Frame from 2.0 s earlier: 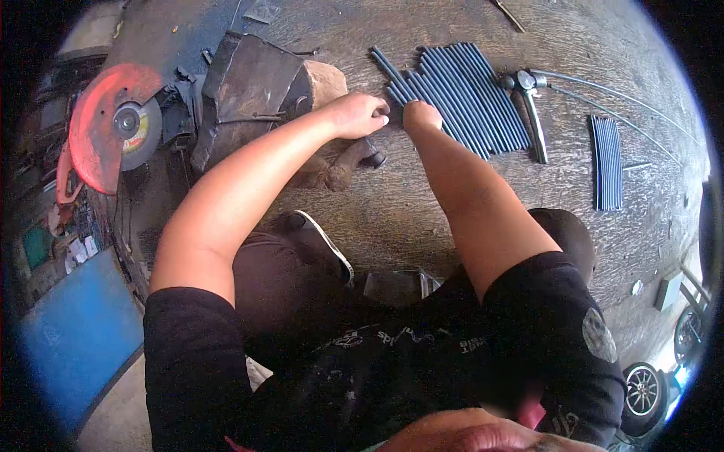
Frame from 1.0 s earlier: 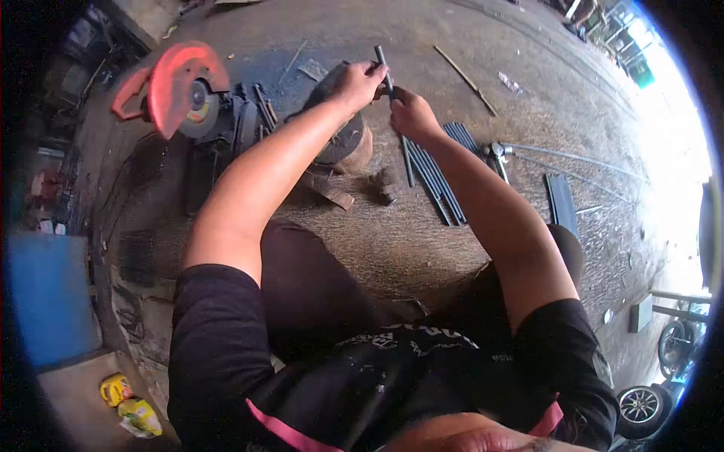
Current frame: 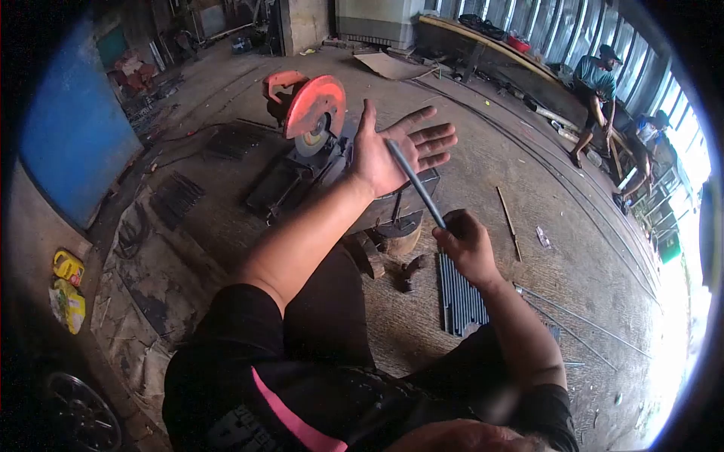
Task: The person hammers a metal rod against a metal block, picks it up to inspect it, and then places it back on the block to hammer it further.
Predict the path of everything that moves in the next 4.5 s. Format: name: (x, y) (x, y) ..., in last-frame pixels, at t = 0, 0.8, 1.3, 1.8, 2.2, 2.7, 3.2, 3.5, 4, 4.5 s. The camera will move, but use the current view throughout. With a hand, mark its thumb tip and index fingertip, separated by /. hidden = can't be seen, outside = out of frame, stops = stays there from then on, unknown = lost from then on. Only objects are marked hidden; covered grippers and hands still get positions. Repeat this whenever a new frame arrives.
grey metal rod: (437, 217) (416, 222) (435, 224) (438, 207) (418, 226) (420, 224) (426, 219) (423, 201) (435, 207) (405, 193)
left hand: (364, 101)/(436, 111) (348, 111)/(409, 119) (361, 117)/(403, 132) (380, 120)/(435, 139) (367, 117)/(430, 128) (367, 118)/(429, 128) (364, 118)/(417, 128) (343, 114)/(359, 120) (368, 124)/(381, 133) (339, 107)/(393, 110)
right hand: (437, 231)/(444, 229) (420, 235)/(426, 218) (451, 230)/(434, 221) (428, 217)/(433, 222) (416, 232)/(420, 231) (415, 231)/(422, 224) (422, 227)/(427, 223) (422, 206)/(428, 203) (432, 205)/(438, 209) (399, 199)/(396, 204)

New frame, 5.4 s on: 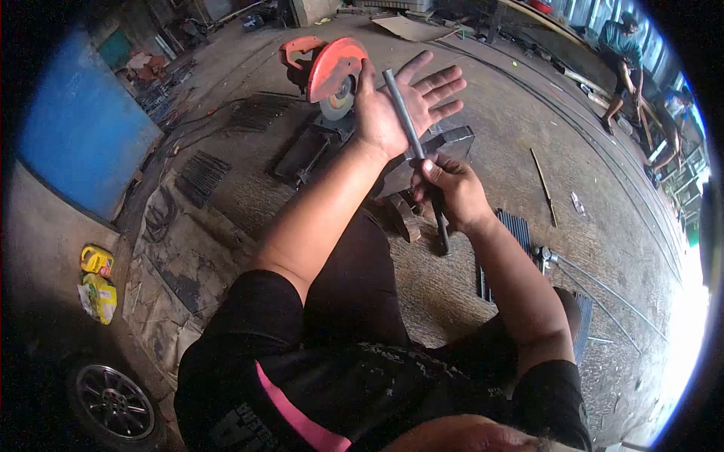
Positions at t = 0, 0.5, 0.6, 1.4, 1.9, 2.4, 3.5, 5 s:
grey metal rod: (420, 157) (489, 154) (489, 149) (434, 142) (423, 148) (420, 147) (416, 141) (413, 144)
ball-peen hammer with wooden handle: (439, 241) (439, 241) (439, 241) (439, 241) (439, 241) (441, 249) (486, 142) (489, 113)
left hand: (363, 58)/(434, 56) (476, 106)/(481, 120) (474, 96)/(480, 108) (427, 115)/(427, 122) (448, 140)/(441, 145) (433, 146)/(426, 149) (438, 139)/(430, 142) (435, 142)/(429, 141)
right hand: (424, 161)/(418, 169) (483, 148)/(481, 151) (480, 142)/(481, 146) (444, 177)/(449, 178) (450, 203)/(456, 223) (427, 238)/(429, 242) (478, 113)/(475, 125) (481, 86)/(486, 92)

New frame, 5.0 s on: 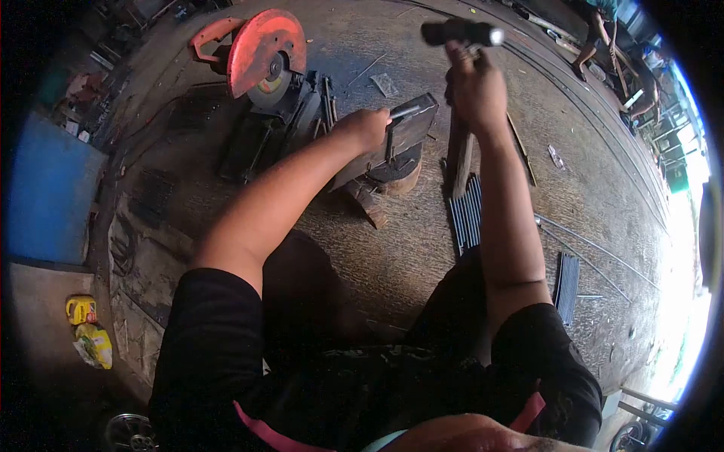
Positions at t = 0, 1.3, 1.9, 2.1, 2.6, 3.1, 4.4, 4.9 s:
ball-peen hammer with wooden handle: (463, 93) (450, 105) (449, 116) (445, 125) (449, 131) (448, 137) (464, 121) (452, 127)
left hand: (389, 122)/(382, 120) (387, 119)/(379, 116) (388, 118)/(378, 122) (389, 117)/(380, 123) (390, 110)/(379, 119) (391, 109)/(378, 118) (392, 114)/(379, 130) (384, 105)/(372, 115)
right hand: (447, 50)/(454, 57) (436, 68)/(446, 71) (426, 81)/(443, 83) (420, 93)/(431, 104) (425, 98)/(437, 104) (421, 106)/(432, 99) (445, 82)/(456, 91) (428, 97)/(440, 99)

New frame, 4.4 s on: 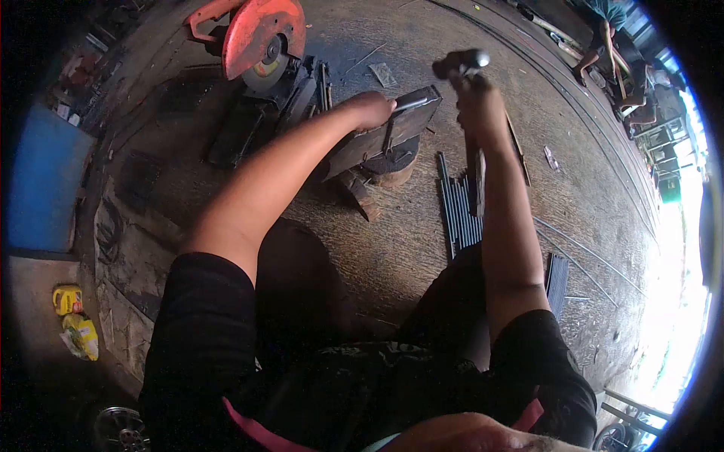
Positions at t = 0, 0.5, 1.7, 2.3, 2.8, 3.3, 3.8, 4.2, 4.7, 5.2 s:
grey metal rod: (366, 114) (361, 109) (368, 115) (373, 110) (366, 111) (369, 114) (352, 108) (350, 109) (355, 112) (358, 110)
ball-peen hammer with wooden handle: (471, 118) (458, 123) (469, 120) (468, 120) (461, 123) (458, 131) (465, 115) (486, 102) (469, 117) (460, 123)
left hand: (395, 105)/(379, 120) (386, 94)/(373, 104) (397, 110)/(389, 104) (397, 102)/(392, 102) (395, 106)/(387, 104) (396, 108)/(394, 102) (393, 105)/(390, 104) (388, 103)/(390, 97) (388, 102)/(394, 97) (395, 106)/(398, 101)
right hand: (454, 75)/(464, 85) (436, 89)/(446, 93) (449, 78)/(457, 86) (448, 80)/(456, 93) (442, 91)/(450, 99) (438, 93)/(449, 98) (450, 76)/(463, 82) (472, 59)/(480, 65) (450, 76)/(459, 81) (439, 89)/(450, 96)

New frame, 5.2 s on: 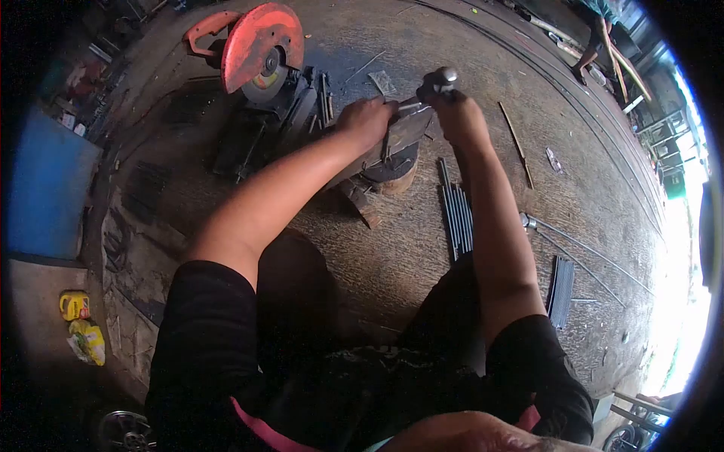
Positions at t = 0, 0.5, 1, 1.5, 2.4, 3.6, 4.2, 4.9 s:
ball-peen hammer with wooden handle: (454, 129) (452, 130) (449, 132) (452, 124) (467, 116) (485, 105) (474, 111) (474, 103)
left hand: (389, 114)/(392, 109) (383, 116)/(388, 109) (387, 115)/(385, 113) (389, 116)/(382, 119) (390, 119)/(381, 122) (388, 114)/(385, 116) (390, 108)/(380, 110) (394, 113)/(384, 115)
right hand: (431, 95)/(443, 102) (425, 100)/(437, 107) (423, 100)/(435, 101) (431, 86)/(448, 87) (447, 76)/(457, 82) (472, 58)/(479, 69) (458, 66)/(463, 78) (463, 52)/(467, 66)

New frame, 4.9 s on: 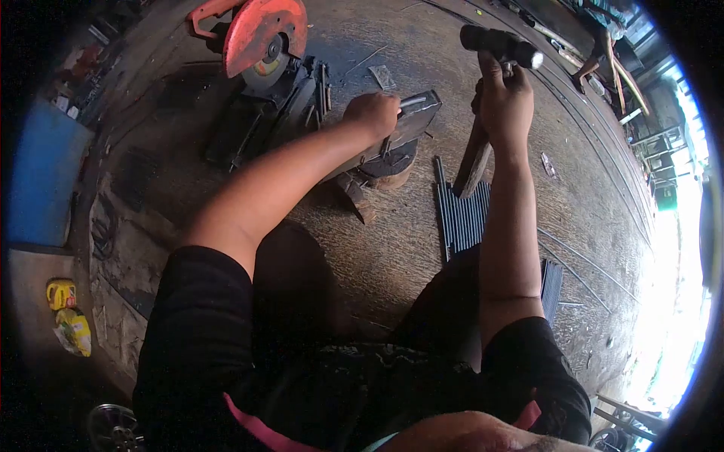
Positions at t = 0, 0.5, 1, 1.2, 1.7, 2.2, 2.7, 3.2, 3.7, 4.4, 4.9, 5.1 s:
grey metal rod: (366, 115) (362, 115) (362, 116) (362, 120) (360, 119) (367, 116) (364, 118) (359, 113) (360, 123) stops
ball-peen hammer with wooden handle: (486, 106) (476, 117) (456, 137) (457, 141) (457, 145) (460, 147) stops
left hand: (400, 109)/(389, 110) (395, 105)/(386, 106) (394, 111)/(386, 109) (394, 112)/(383, 112) (391, 112)/(381, 95) (396, 110)/(395, 100) (396, 113)/(392, 97) (381, 108)/(385, 98) (386, 118)/(390, 108) (378, 120)/(383, 108) stops
right hand: (481, 55)/(482, 69) (460, 75)/(472, 81) (436, 99)/(445, 110) (441, 100)/(444, 115) (441, 104)/(445, 116) stops

